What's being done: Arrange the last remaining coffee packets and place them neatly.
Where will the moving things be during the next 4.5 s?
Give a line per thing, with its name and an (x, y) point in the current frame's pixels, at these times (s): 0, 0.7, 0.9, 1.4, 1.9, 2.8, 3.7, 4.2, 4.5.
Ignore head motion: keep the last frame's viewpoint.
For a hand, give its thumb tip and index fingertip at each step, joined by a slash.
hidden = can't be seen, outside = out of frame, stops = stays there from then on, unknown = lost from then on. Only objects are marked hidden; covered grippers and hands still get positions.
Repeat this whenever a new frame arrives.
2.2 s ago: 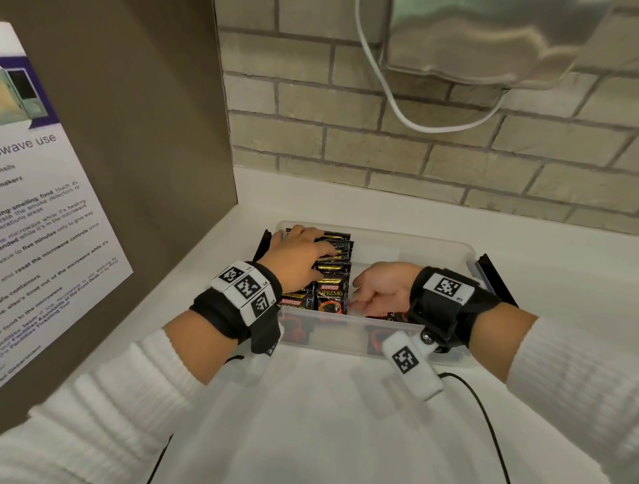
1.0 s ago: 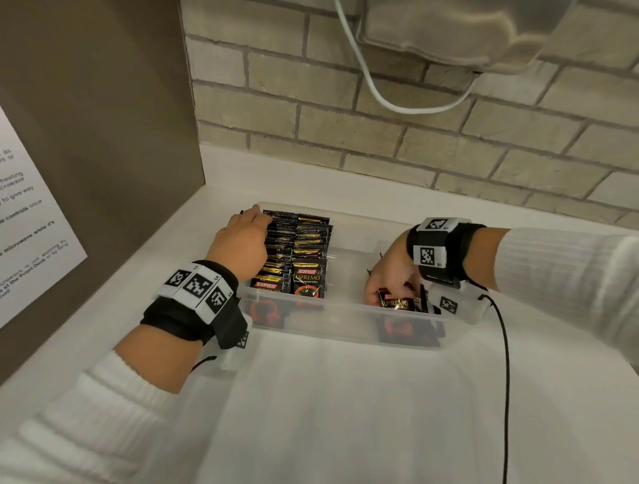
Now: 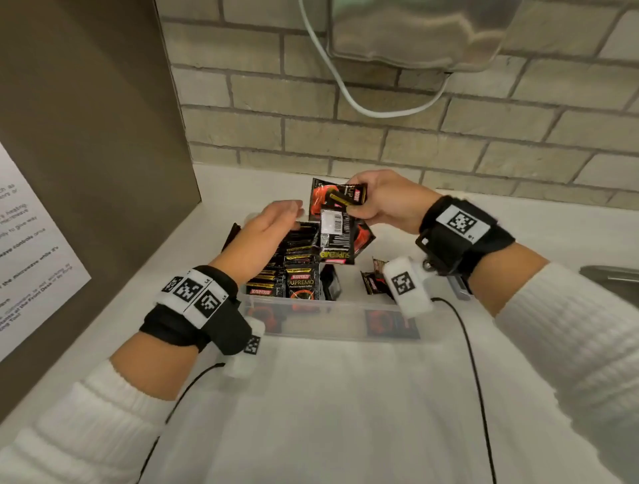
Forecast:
bunch of black coffee packets: (336, 220) (287, 230) (279, 229) (287, 228) (294, 227) (304, 230) (322, 227) (313, 228) (290, 237)
left hand: (295, 203)/(304, 202) (291, 211)/(306, 222) (281, 210)/(292, 222) (292, 219)/(292, 222) (286, 210)/(303, 213) (297, 226)/(294, 221) (304, 230)/(296, 238) (295, 209)/(296, 225) (237, 193)/(300, 219)
right hand: (349, 213)/(338, 195) (295, 248)/(306, 230) (326, 234)/(330, 224) (323, 236)/(347, 202) (312, 237)/(311, 225) (318, 239)/(319, 223) (331, 219)/(331, 205) (313, 234)/(314, 224) (302, 244)/(296, 222)

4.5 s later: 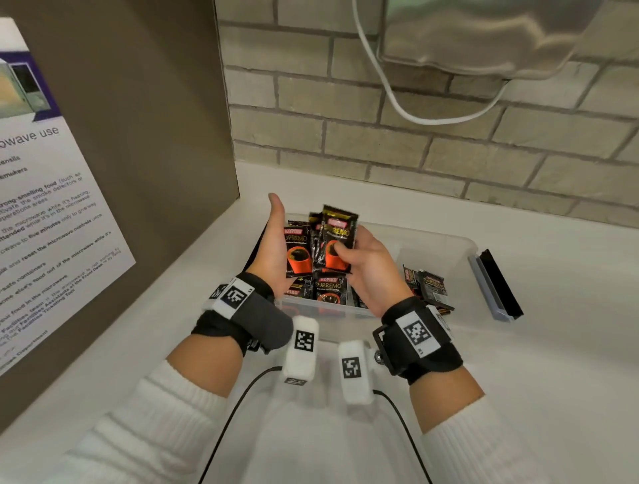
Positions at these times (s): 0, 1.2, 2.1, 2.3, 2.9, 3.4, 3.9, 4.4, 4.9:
bunch of black coffee packets: (323, 242) (313, 255) (315, 253) (310, 263) (315, 255) (320, 249) (348, 235) (342, 245) (332, 287)
left hand: (275, 195)/(335, 224) (313, 203)/(334, 226) (311, 198)/(328, 221) (312, 198)/(335, 229) (316, 203)/(339, 238) (322, 209)/(338, 226) (340, 236)/(339, 226) (328, 249)/(335, 233) (299, 246)/(314, 241)
right hand: (334, 250)/(330, 227) (318, 241)/(316, 245) (300, 263)/(308, 227) (293, 302)/(301, 214) (292, 284)/(312, 222) (306, 256)/(341, 210) (340, 244)/(341, 226) (344, 241)/(343, 242) (343, 292)/(348, 286)

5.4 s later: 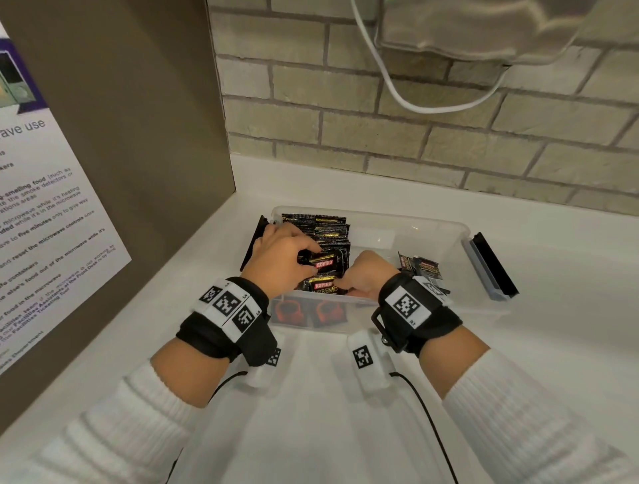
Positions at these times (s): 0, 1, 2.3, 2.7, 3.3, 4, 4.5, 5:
bunch of black coffee packets: (420, 267) (420, 267) (432, 303) (433, 292) (347, 223) (338, 223) (341, 230) (353, 224)
left hand: (316, 265)/(322, 244) (306, 247)/(318, 240) (274, 254)/(289, 230) (277, 256)/(290, 230) (334, 201)/(357, 209) (323, 207)/(329, 208) (305, 196)/(335, 210) (317, 211)/(320, 207)
right hand: (332, 283)/(343, 281) (354, 278)/(350, 271) (422, 290)/(423, 289) (415, 281)/(426, 267) (341, 222)/(339, 203) (350, 226)/(349, 215) (340, 229)/(341, 212) (369, 222)/(370, 213)

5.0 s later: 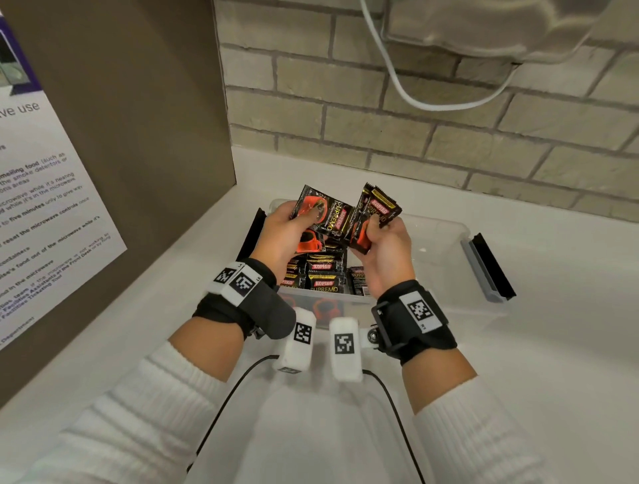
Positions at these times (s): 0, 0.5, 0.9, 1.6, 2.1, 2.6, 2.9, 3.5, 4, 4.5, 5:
bunch of black coffee packets: (346, 220) (331, 219) (359, 214) (331, 219) (322, 224) (327, 224) (342, 223) (329, 278) (328, 273) (327, 270) (324, 277)
left hand: (316, 207)/(319, 202) (314, 199)/(322, 200) (347, 225)/(349, 222) (334, 205)/(347, 210) (318, 187)/(347, 202) (330, 195)/(346, 207) (341, 241)/(345, 223) (325, 264)/(327, 263) (318, 265)/(324, 251) (319, 240)/(322, 241) (319, 246)/(320, 248)
right hand: (368, 220)/(370, 211) (340, 228)/(338, 217) (365, 216)/(365, 205) (335, 214)/(345, 190) (304, 263)/(326, 178) (319, 251)/(330, 194) (318, 250)/(352, 179) (343, 280)/(335, 271) (341, 284)/(330, 272) (334, 263)/(354, 273) (371, 261)/(362, 257)

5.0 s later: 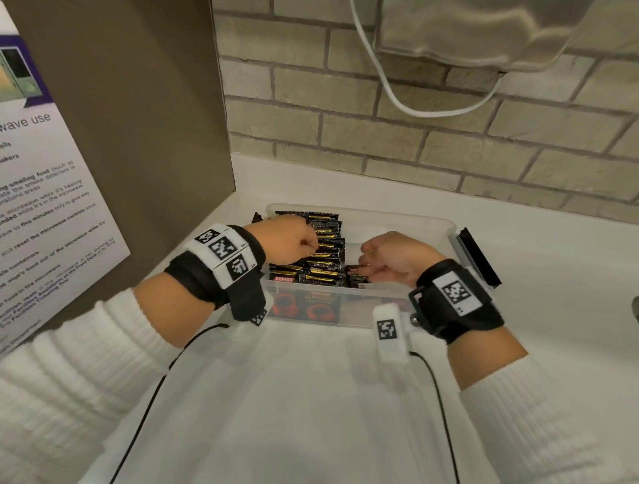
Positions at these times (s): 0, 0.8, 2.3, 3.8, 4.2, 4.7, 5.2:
small bunch of black coffee packets: hidden (410, 311) (362, 235) (353, 216) (339, 210) (323, 214) (300, 248)
left hand: (317, 247)/(318, 250) (337, 287)/(334, 286) (334, 209)/(343, 222) (325, 211)/(332, 185) (319, 199)/(330, 191) (314, 200)/(317, 195) (267, 261)/(263, 259)
right hand: (368, 262)/(359, 258) (386, 308)/(397, 293) (353, 250)/(359, 225) (354, 218)/(343, 210) (355, 209)/(340, 199) (334, 205)/(339, 191) (303, 243)/(302, 234)

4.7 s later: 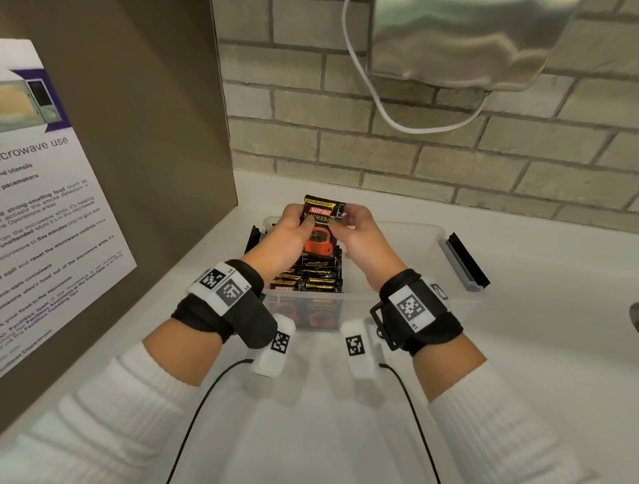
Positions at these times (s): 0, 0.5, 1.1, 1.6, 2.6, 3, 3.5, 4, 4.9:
clear plastic container: (359, 271) (359, 271) (359, 271) (359, 271) (359, 271) (359, 271) (359, 271) (359, 271) (319, 230)
small bunch of black coffee packets: (321, 226) (299, 258) (281, 281) (283, 303) stops
left hand: (312, 213)/(315, 208) (268, 271)/(264, 269) (278, 265)/(282, 267) (278, 263)/(277, 263) (281, 254)/(288, 227) (280, 252)/(266, 222) (278, 251)/(266, 230) (258, 257)/(241, 246) (243, 217)/(233, 228)
right hand: (331, 217)/(336, 204) (302, 254)/(301, 245) (281, 290)/(278, 272) (271, 283)/(270, 279) (336, 245)/(319, 273) (339, 230)/(315, 266) (346, 227)/(332, 255) (397, 233)/(388, 239) (392, 234)/(390, 244)

